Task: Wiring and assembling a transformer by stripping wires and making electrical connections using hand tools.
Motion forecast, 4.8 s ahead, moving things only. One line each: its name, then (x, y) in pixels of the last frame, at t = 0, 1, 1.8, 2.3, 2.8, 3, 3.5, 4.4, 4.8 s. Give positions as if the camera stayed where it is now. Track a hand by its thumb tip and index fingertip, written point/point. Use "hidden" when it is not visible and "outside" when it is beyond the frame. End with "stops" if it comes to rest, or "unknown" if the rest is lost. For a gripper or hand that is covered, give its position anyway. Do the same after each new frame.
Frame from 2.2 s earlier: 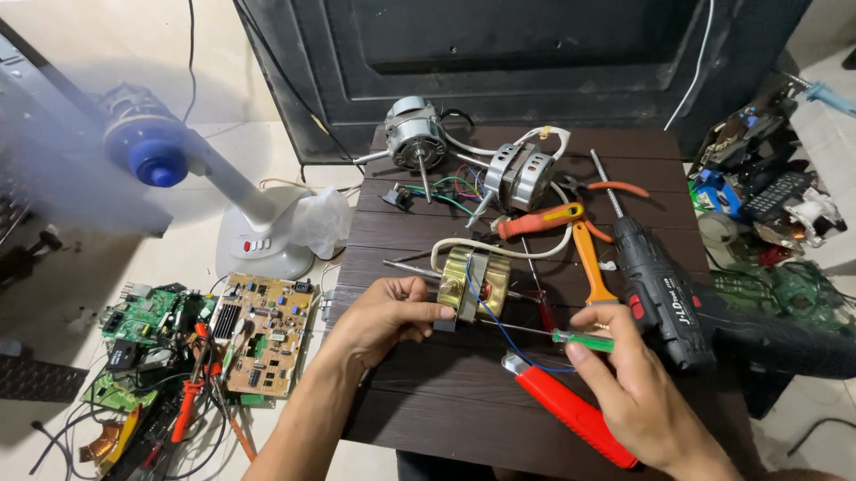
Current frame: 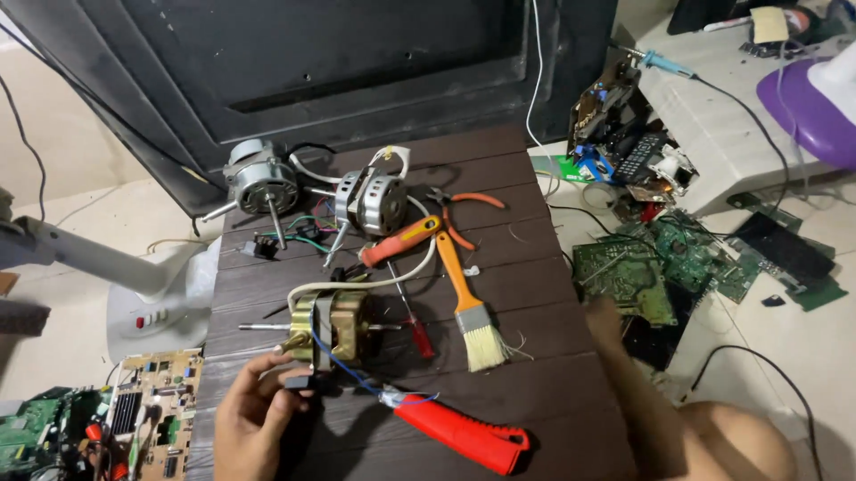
black cordless drill: (647, 339) (644, 316) (722, 353) (718, 372) (669, 407) (612, 447) stops
green-handled screwdriver: hidden hidden hidden hidden (610, 347) (443, 388) (396, 400) (400, 395) (388, 391)
brass-colored motor with capacitor: (329, 329) (328, 340) (322, 343) (309, 348) (301, 359) stops
left hand: (289, 394)/(286, 359) (291, 401)/(290, 366) (288, 404)/(283, 373) (285, 415)/(277, 386) (287, 429)/(267, 397) (293, 428)/(277, 401) (295, 434)/(286, 398) (297, 429)/(288, 395) (294, 427)/(287, 394)
right hand: (573, 308)/(594, 314) (618, 312)/(657, 299) (709, 345)/(717, 307) (726, 373)/(719, 355) (601, 353)/(617, 325) (457, 405)/(449, 375) (401, 415)/(394, 390) (403, 406)/(397, 399) (397, 397)/(397, 394)

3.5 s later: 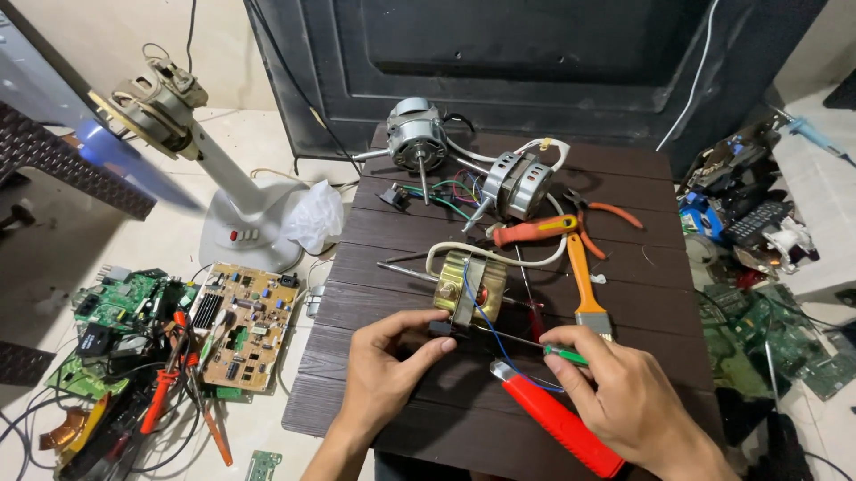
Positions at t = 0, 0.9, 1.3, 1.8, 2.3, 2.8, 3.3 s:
green-handled screwdriver: (551, 350) (552, 347) (545, 340) (552, 336) (551, 342) (535, 342) (530, 345)
right hand: (555, 364)/(549, 341) (556, 358)/(545, 351) (555, 347)/(553, 345) (557, 349)/(553, 330) (550, 351)/(545, 342) (550, 342)/(528, 357) (541, 352)/(537, 351)

